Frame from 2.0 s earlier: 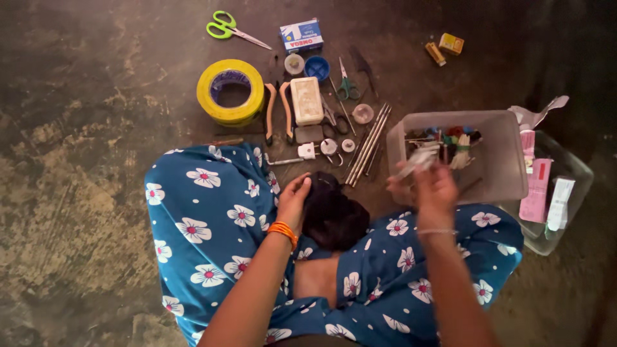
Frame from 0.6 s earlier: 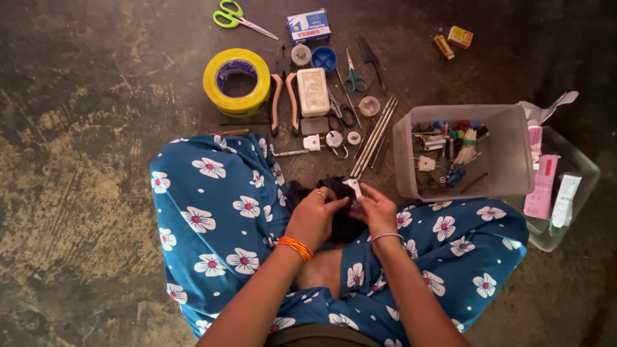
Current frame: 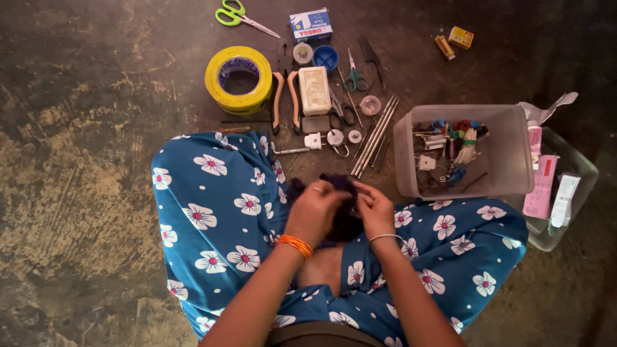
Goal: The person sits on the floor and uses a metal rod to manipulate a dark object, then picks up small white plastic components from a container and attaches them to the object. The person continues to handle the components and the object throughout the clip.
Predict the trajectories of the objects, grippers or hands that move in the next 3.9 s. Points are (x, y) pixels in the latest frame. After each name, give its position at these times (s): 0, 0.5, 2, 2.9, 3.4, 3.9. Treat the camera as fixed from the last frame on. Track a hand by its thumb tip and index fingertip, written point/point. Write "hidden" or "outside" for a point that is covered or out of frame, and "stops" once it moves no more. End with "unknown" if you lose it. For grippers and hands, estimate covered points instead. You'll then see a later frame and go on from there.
small metal hinge: hidden hidden (356, 196) (351, 190) (344, 192) (357, 186)
left hand: (335, 203)/(344, 196) (334, 210)/(348, 202) (330, 206)/(349, 192) (309, 173)/(309, 162) (328, 179)/(331, 178) (317, 174)/(323, 172)
right hand: (358, 196)/(355, 182) (353, 205)/(350, 181) (360, 201)/(364, 180) (363, 198)/(365, 177) (344, 200)/(346, 187) (362, 191)/(358, 183)

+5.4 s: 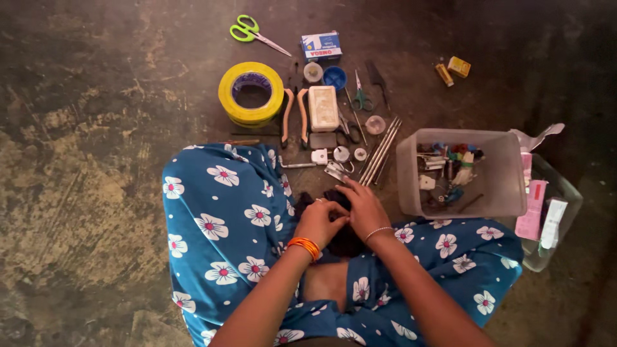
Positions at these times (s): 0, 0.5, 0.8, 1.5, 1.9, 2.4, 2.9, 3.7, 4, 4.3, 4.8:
dark cloth: (337, 224) (349, 223) (353, 225) (352, 229) (353, 228) (342, 225) stops
small metal hinge: (435, 162) (435, 162) (435, 162) (444, 164) (449, 165) (371, 212) hidden hidden hidden hidden hidden
left hand: (347, 220)/(345, 214) (349, 218)/(347, 212) (349, 220)/(346, 214) (351, 221)/(347, 215) (348, 217)/(345, 211) (342, 209)/(340, 205) (353, 227)/(350, 219) (345, 209)/(342, 203) (349, 212)/(346, 202) (345, 218)/(344, 211) (332, 206)/(336, 193)
right hand: (352, 207)/(339, 188) (385, 196)/(379, 181) (451, 182)/(455, 166) (438, 186)/(443, 174) (447, 173)/(448, 168) (380, 217)/(369, 211) (361, 216)/(353, 215) (353, 215)/(354, 209) (349, 223)/(355, 208) (349, 228)/(353, 218) (350, 223)/(354, 211)

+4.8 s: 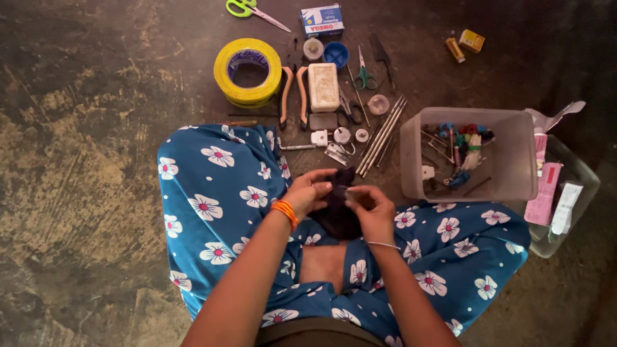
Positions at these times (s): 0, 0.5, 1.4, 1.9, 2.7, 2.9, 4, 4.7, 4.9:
small metal hinge: hidden (357, 186) (359, 170) (313, 158) stops
white two-pin plug: (428, 173) (428, 173) (428, 173) (428, 173) (427, 172) (426, 174) (363, 200) (349, 192) (346, 191)
left hand: (329, 187)/(334, 173) (342, 197)/(343, 180) (345, 200)/(340, 196) (339, 194)/(335, 190) (345, 197)/(339, 195) (343, 198)/(337, 195) (336, 181)/(334, 181) (333, 180)/(326, 178) (344, 192)/(335, 186)
right hand: (347, 203)/(352, 192) (366, 184)/(362, 180) (365, 179)/(370, 178) (327, 169)/(331, 146) (424, 179)/(426, 165) (423, 185)/(423, 165) (382, 187)/(362, 190) (359, 185)/(346, 194) (356, 183)/(345, 186)

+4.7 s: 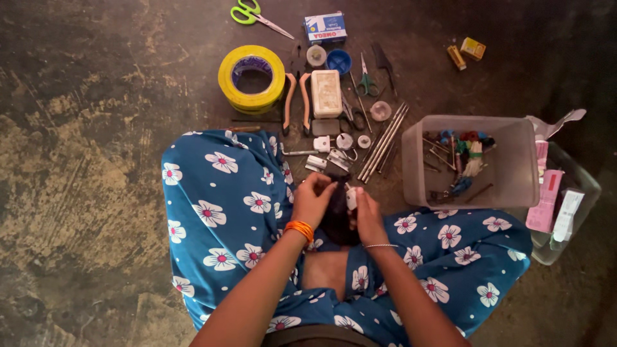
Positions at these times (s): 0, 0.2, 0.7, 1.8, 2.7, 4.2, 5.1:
dark cloth: (337, 208) (342, 213) (333, 207) (342, 214) (342, 209) (343, 218) (350, 215)
white two-pin plug: (351, 199) (349, 198) (342, 195) (348, 198) (354, 201) (345, 202) (382, 178)
left hand: (335, 186)/(329, 184) (346, 198)/(338, 192) (325, 179)/(322, 173) (342, 197)/(345, 191) (344, 200)/(345, 190) (338, 183)/(339, 194) (350, 209)/(342, 196)
right hand: (361, 191)/(348, 200) (358, 190)/(347, 192) (349, 193)/(342, 187) (357, 209)/(347, 185) (351, 210)/(354, 192) (350, 202)/(349, 187) (387, 184)/(394, 176)

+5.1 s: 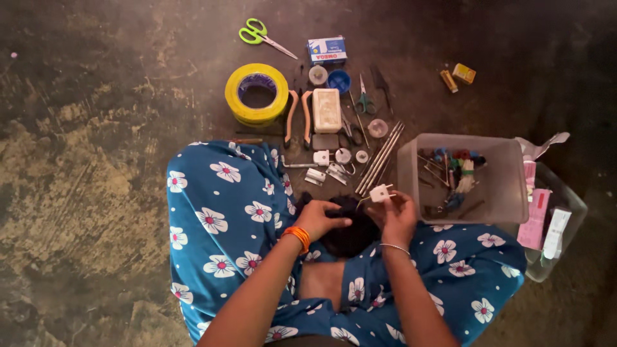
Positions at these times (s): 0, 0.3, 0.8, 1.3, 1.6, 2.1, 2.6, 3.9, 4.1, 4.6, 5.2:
white two-pin plug: (379, 194) (382, 190) (356, 167) (317, 144) (312, 133) (300, 145) (300, 126) (298, 125) (298, 125) (295, 133) (298, 141)
left hand: (347, 224)/(340, 210) (347, 215)/(337, 202) (347, 211)/(339, 200) (346, 210)/(340, 201) (347, 208)/(339, 198) (344, 208)/(339, 203) (345, 203)/(342, 198) (345, 207)/(336, 191) (346, 207)/(337, 195) (347, 208)/(339, 197) (342, 205)/(334, 198)
right hand: (384, 199)/(391, 192) (387, 198)/(395, 192) (357, 176)/(370, 158) (309, 151)/(326, 145) (303, 142)/(314, 135) (296, 150)/(306, 157) (294, 155)/(299, 131) (293, 159)/(294, 128) (293, 159)/(293, 127) (293, 151)/(291, 137) (426, 188)/(426, 174)

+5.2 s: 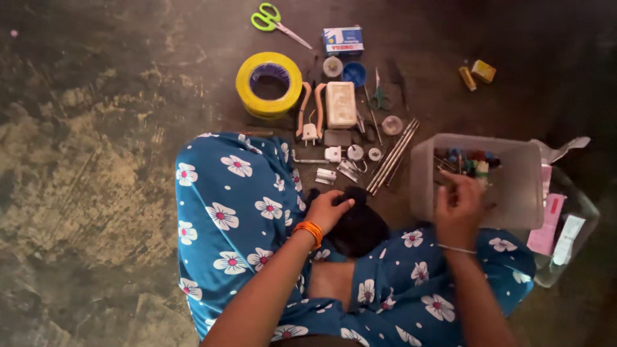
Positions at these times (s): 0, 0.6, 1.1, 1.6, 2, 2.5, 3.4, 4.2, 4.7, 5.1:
white cord bundle with green band: (481, 173) (477, 174) (481, 177) (479, 184) hidden hidden (475, 195) stops
left hand: (352, 202)/(344, 194) (354, 206)/(343, 199) (353, 206)/(343, 199) (352, 205)/(342, 199) (351, 206)/(340, 200) (351, 206)/(340, 199) (351, 204)/(341, 198) (330, 180)/(338, 188) (355, 221)/(353, 203) (340, 193)/(342, 195)
right hand: (443, 189)/(444, 175) (452, 191)/(466, 181) (474, 181)/(488, 183) (481, 192)/(488, 182) (444, 192)/(448, 162) (433, 194)/(442, 182) (428, 191)/(424, 181) (440, 208)/(445, 202) (376, 204)/(376, 199) (454, 203)/(425, 195)

